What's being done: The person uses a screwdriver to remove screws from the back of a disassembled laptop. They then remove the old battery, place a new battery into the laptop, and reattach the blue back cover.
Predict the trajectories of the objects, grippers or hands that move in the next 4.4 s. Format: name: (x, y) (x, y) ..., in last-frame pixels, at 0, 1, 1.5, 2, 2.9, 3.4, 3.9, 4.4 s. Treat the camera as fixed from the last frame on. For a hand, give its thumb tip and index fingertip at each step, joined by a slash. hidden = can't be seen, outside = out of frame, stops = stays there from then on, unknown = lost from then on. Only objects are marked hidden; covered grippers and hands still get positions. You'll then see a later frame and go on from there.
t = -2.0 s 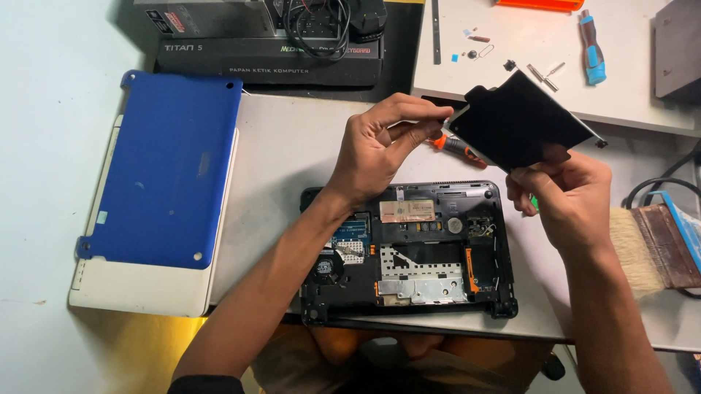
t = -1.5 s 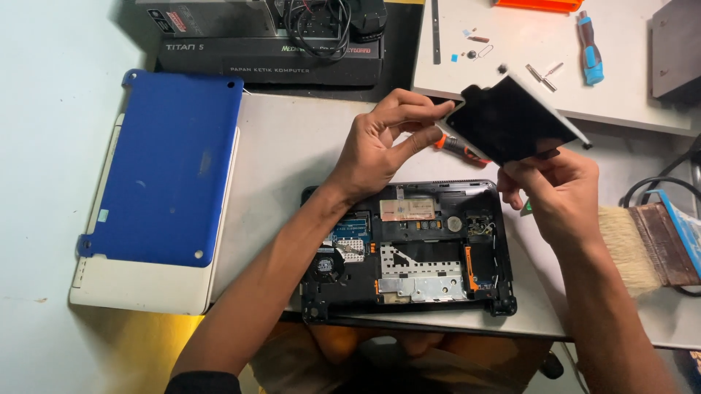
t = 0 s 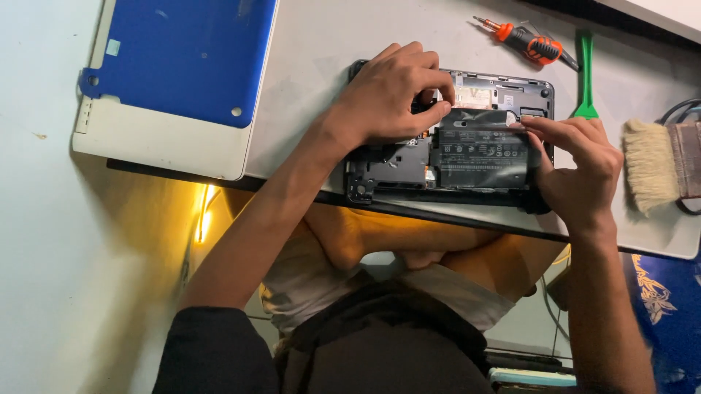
black flat battery pack: (482, 150) (481, 156) (479, 153) (478, 153) (473, 155) (471, 157) (469, 157) (480, 159)
black disassembled laptop: (449, 138) (449, 138) (449, 138) (449, 138) (449, 138) (449, 138) (449, 138) (462, 132)
left hand: (447, 107)/(444, 107) (452, 126)/(458, 106) (454, 118)/(455, 108) (455, 119)/(457, 106) (456, 119)/(458, 104) (454, 119)/(455, 104) (451, 116)/(451, 110) (490, 163)/(509, 111)
right hand: (530, 130)/(527, 124) (547, 176)/(548, 156) (513, 188)/(517, 183) (513, 184)/(518, 180) (508, 188)/(516, 183) (507, 188)/(514, 183) (502, 199)/(510, 185) (535, 200)/(526, 184)

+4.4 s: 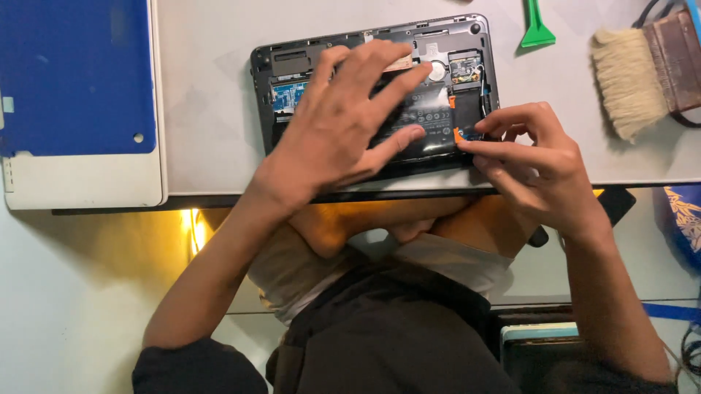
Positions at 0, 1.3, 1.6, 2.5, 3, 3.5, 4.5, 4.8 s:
black flat battery pack: (414, 123) (399, 126) (399, 126) (399, 126) hidden hidden hidden hidden
black disassembled laptop: (375, 101) (376, 99) (363, 85) (290, 87) (290, 87) (290, 87) (379, 104) (375, 98)
blue laptop back cover: (72, 63) (72, 63) (72, 63) (140, 25) (461, 80) (358, 88) (376, 103) (375, 101)
left hand: (418, 126)/(421, 64) (340, 159)/(309, 97) (385, 160)/(360, 60) (209, 131)/(23, 3) (357, 58)/outside (248, 66)/(255, 53) (295, 89)/(240, 50) (326, 108)/(265, 56)
right hand: (482, 155)/(464, 141) (457, 165)/(469, 115) (428, 131)/(434, 66) outside outside unknown

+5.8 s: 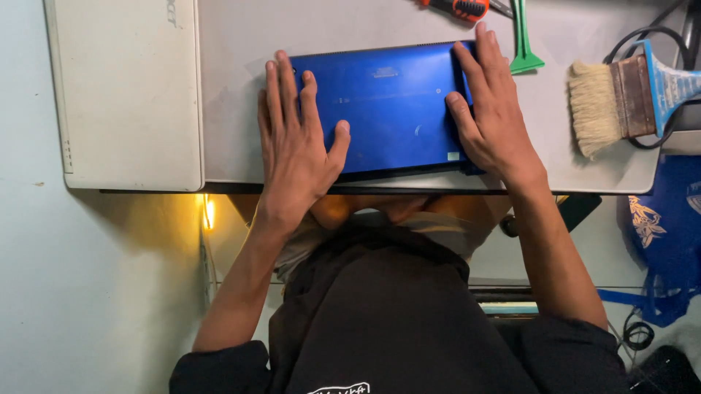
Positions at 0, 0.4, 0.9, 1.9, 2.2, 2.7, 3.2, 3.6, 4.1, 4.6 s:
black disassembled laptop: (381, 114) (383, 116) (382, 116) (380, 109) (380, 98) (380, 93) (380, 97) (381, 94) (392, 80) (408, 54)
blue laptop back cover: (380, 109) (382, 112) (383, 112) (382, 104) (382, 94) (381, 88) (381, 88) (382, 87) (390, 86) (401, 61)
left hand: (343, 122)/(307, 68) (375, 109)/(343, 46) (364, 198)/(302, 93) (358, 157)/(325, 99) (377, 156)/(334, 84) (359, 132)/(339, 78) (362, 146)/(364, 101) (400, 47)/(370, 19) (439, 41)/(372, 18) outside
right hand: (449, 94)/(457, 46) (420, 99)/(450, 38) (442, 127)/(465, 60) (433, 126)/(446, 77) (429, 112)/(441, 65) (423, 106)/(435, 54) (432, 110)/(440, 55) (432, 110)/(482, 79) (499, 9)/(494, 32) outside/(520, 21)

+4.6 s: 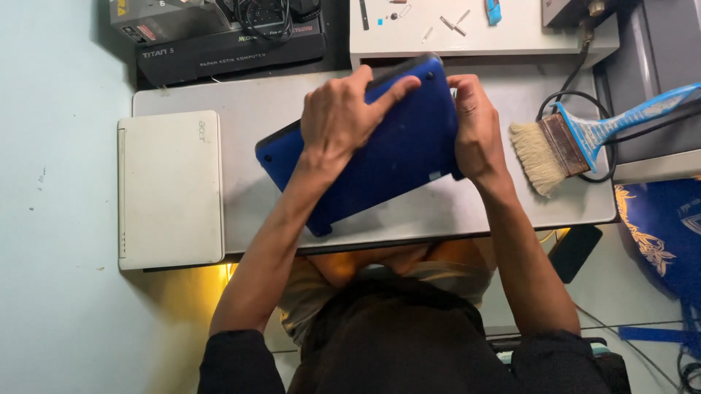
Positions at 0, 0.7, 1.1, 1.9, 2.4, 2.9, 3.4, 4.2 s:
black disassembled laptop: (364, 144) (373, 118) (348, 114) (358, 131) (365, 130) (349, 136) (362, 133) (342, 145)
blue laptop back cover: (364, 148) (370, 120) (345, 116) (358, 140) (367, 141) (352, 139) (362, 133) (342, 145)
left hand: (414, 91)/(361, 105) (346, 75)/(328, 92) (311, 53)/(216, 4) (280, 93)/(264, 108) (393, 70)/(362, 107) (341, 67)/(318, 120) (351, 103)/(314, 128) (327, 118)/(314, 129)
right hand: (468, 85)/(449, 108) (447, 68)/(429, 63) (364, 100)/(374, 99) (420, 91)/(434, 88) (453, 76)/(444, 90) (421, 96)/(441, 128) (385, 127)/(393, 106) (379, 157)/(382, 160)

